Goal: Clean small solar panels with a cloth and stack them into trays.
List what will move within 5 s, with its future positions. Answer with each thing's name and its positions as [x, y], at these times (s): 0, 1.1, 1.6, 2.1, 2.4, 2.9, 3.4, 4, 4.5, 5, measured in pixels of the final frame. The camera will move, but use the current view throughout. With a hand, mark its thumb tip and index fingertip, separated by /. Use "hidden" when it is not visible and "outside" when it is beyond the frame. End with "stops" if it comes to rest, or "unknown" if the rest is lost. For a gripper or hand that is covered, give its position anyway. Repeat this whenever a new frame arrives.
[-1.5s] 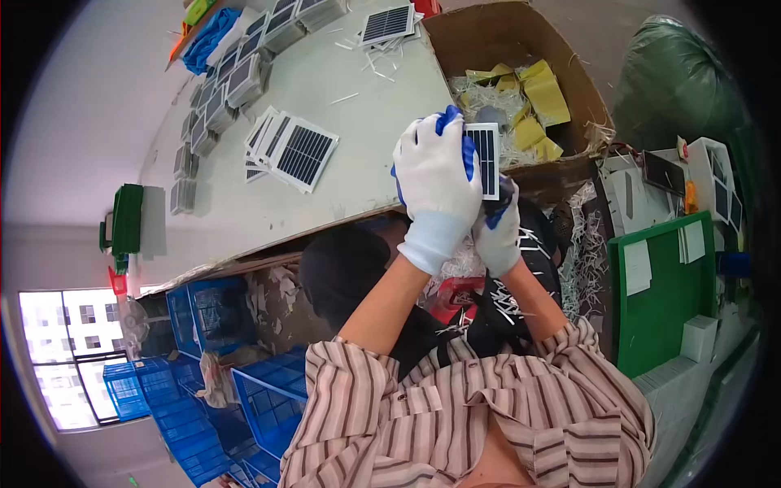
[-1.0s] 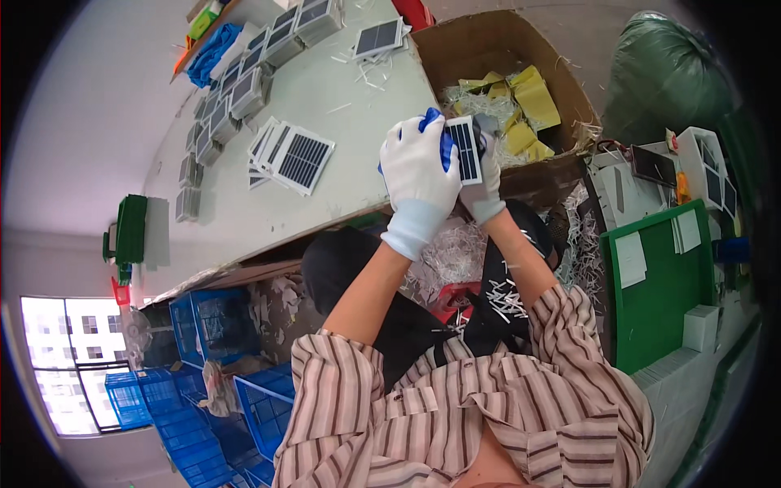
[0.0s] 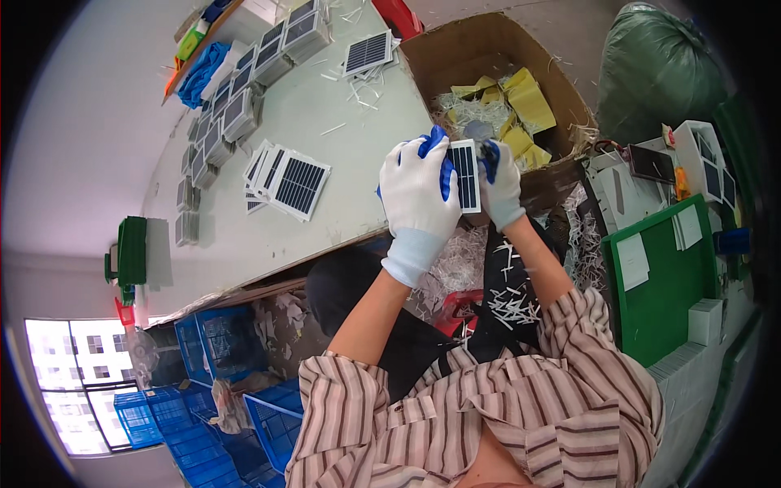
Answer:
small white-edged solar panel: [453, 177] [460, 186] [453, 186] [457, 183] [446, 182] [449, 181] [448, 181] [456, 190] [501, 220] [563, 304]
dark flat-bladed trimming knife: [488, 156] [486, 165] [487, 201] [487, 198] [487, 195] [482, 216] [494, 192] [507, 163] [565, 178] [575, 310]
left hand: [449, 175]/[443, 143] [457, 182]/[447, 145] [442, 173]/[442, 148] [451, 171]/[447, 144] [438, 177]/[423, 144] [439, 180]/[436, 145] [436, 175]/[440, 147] [450, 187]/[458, 151] [466, 243]/[475, 209] [520, 280]/[527, 262]
right hand: [480, 165]/[488, 145] [460, 172]/[463, 162] [458, 217]/[459, 214] [449, 175]/[459, 158] [461, 196]/[458, 190] [456, 229]/[461, 208] [438, 180]/[455, 163] [483, 178]/[473, 174] [537, 206]/[532, 173] [571, 315]/[578, 290]

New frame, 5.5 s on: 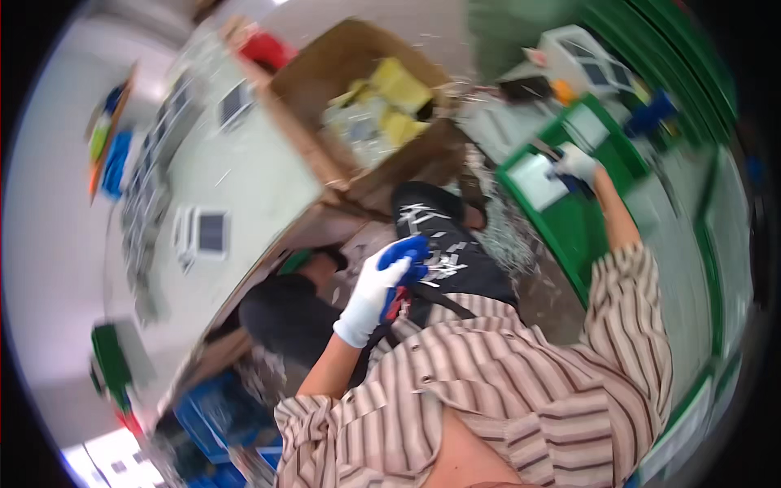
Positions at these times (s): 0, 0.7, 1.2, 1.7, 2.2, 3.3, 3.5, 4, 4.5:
small white-edged solar panel: [211, 233] [220, 223] [326, 167] [325, 166] [331, 164] [320, 177] [322, 169] [327, 170] [321, 175]
dark flat-bladed trimming knife: [552, 154] [452, 221] [383, 170] [391, 200] [342, 129] [367, 156] [372, 162] stops
left hand: [413, 258]/[423, 242] [233, 215]/[218, 193] [335, 172]/[322, 144] [328, 166]/[312, 141] [332, 168]/[312, 142] [320, 176]/[303, 150] [317, 177]/[309, 150] [328, 175]/[314, 149] [318, 182]/[310, 156]
right hand: [552, 175]/[563, 170] [438, 226]/[439, 235] [363, 190]/[367, 188] [370, 225]/[369, 207] [354, 155]/[338, 155] [350, 177]/[342, 169] [360, 195]/[359, 190] [350, 165]/[344, 161] [354, 194]/[354, 188]

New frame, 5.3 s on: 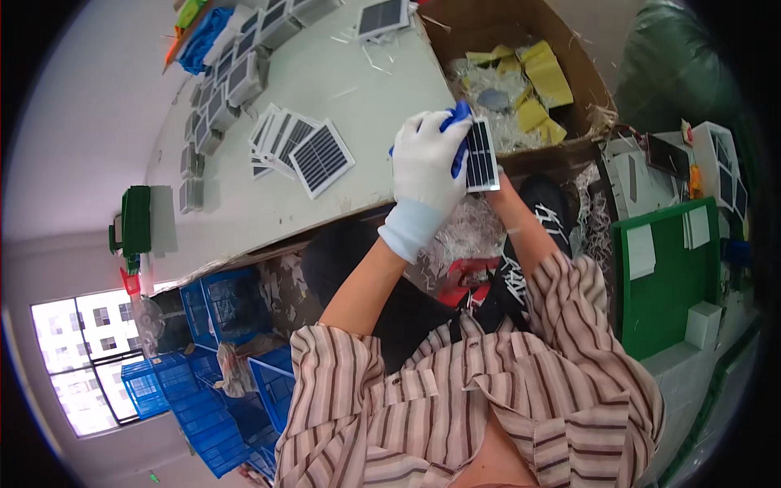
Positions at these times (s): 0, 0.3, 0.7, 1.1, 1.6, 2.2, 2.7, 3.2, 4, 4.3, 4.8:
small white-edged solar panel: [472, 155] [451, 172] [455, 167] [452, 174] [449, 173] [466, 171] [478, 159] [460, 158] [434, 158] [479, 166] [460, 160]
dark flat-bladed trimming knife: [498, 160] [496, 164] [505, 166] [627, 217] [598, 357] hidden hidden hidden [563, 229] [537, 172] [499, 196]
left hand: [457, 148]/[463, 117] [444, 165]/[446, 130] [458, 148]/[458, 122] [458, 143]/[456, 120] [457, 128]/[453, 110] [433, 156]/[440, 125] [441, 175]/[446, 139] [427, 131]/[433, 106] [414, 127]/[416, 99] [457, 144]/[456, 116] [462, 151]/[460, 122]
right hand: [460, 122]/[450, 116] [476, 185]/[475, 173] [479, 187]/[481, 177] [599, 211]/[598, 207] [589, 357]/[601, 360] [571, 379]/[575, 382] [570, 332]/[575, 333] [528, 367]/[532, 366] [542, 256]/[557, 245] [513, 186]/[517, 181] [473, 200]/[476, 194]

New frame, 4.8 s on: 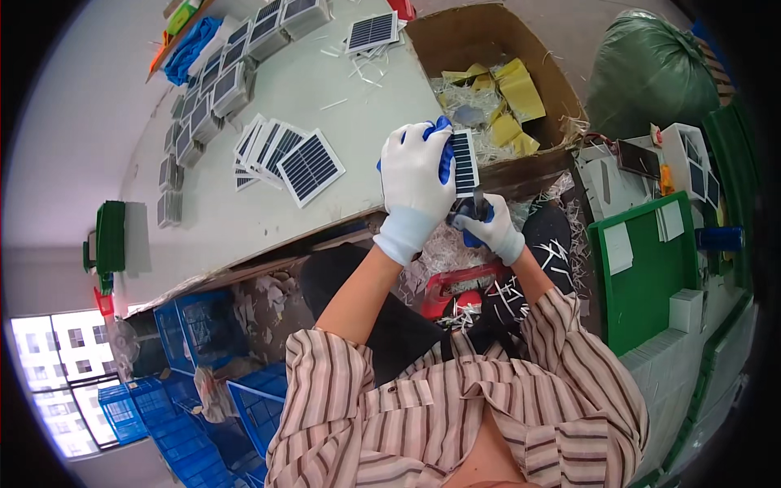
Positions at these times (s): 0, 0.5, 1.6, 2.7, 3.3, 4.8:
small white-edged solar panel: [453, 163] [453, 182] [477, 253] [611, 242] [616, 248] [616, 248]
small white-edged solar panel: [310, 167] [310, 167] [310, 167] [310, 167] [313, 155] [453, 160]
dark flat-bladed trimming knife: [480, 205] [489, 170] hidden [631, 223] [540, 208] [487, 213]
left hand: [446, 162]/[444, 134] [453, 176]/[443, 132] [496, 278]/[473, 173] [488, 265]/[494, 248] [332, 178]/[326, 149] [447, 153]/[447, 127]
right hand: [455, 211]/[457, 205] [467, 187]/[463, 177] [505, 234]/[513, 255] [625, 244]/[630, 240] [529, 206]/[519, 204] [456, 229]/[459, 221]

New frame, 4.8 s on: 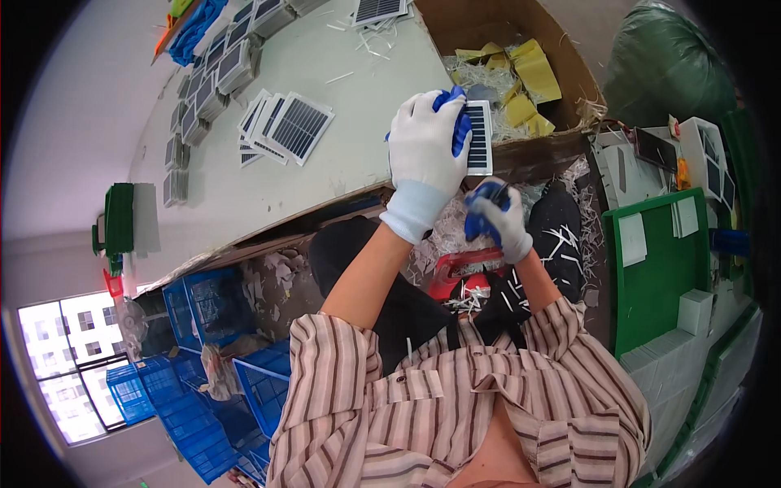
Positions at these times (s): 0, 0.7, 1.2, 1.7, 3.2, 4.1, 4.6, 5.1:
dark flat-bladed trimming knife: [500, 195] [500, 176] [500, 163] [494, 191] [482, 114] hidden hidden [496, 126]
left hand: [461, 131]/[461, 104] [460, 141]/[456, 104] [454, 134]/[455, 105] [456, 130]/[454, 102] [458, 133]/[457, 101] [456, 131]/[455, 104] [467, 134]/[463, 101] [458, 134]/[442, 89]
right hand: [467, 210]/[470, 202] [484, 134]/[465, 128] [474, 174]/[472, 169] [456, 207]/[463, 188] [454, 127]/[467, 114] [457, 213]/[460, 206] [453, 125]/[463, 113] [500, 147]/[494, 119]

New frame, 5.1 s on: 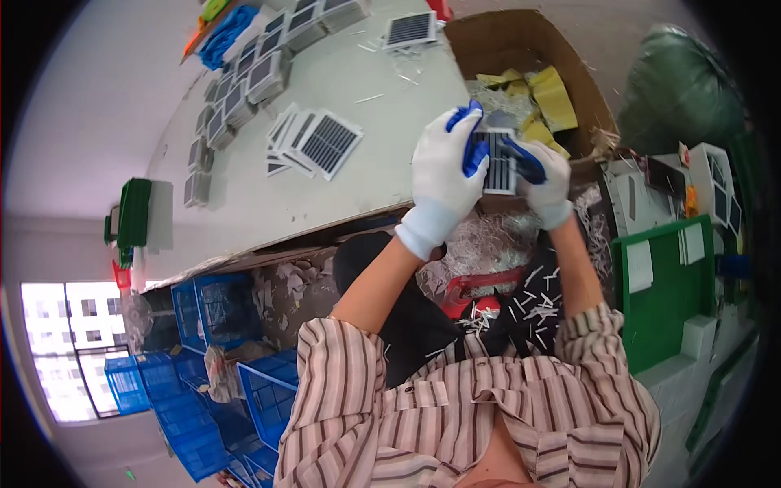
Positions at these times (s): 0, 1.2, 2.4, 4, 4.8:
small white-edged solar panel: [491, 161] [643, 265] stops
small white-edged solar panel: [328, 144] [493, 164] [493, 157] [500, 166] [505, 164]
dark flat-bladed trimming knife: [517, 151] [539, 182] [526, 165] stops
left hand: [482, 158]/[469, 113] [480, 152]/[485, 126] [480, 155]/[478, 124] [485, 160]/[484, 129] [497, 157]/[498, 126]
right hand: [520, 172]/[516, 144] [515, 193]/[522, 191] [496, 181]/[494, 176] [495, 180]/[495, 172] [492, 151]/[491, 138]

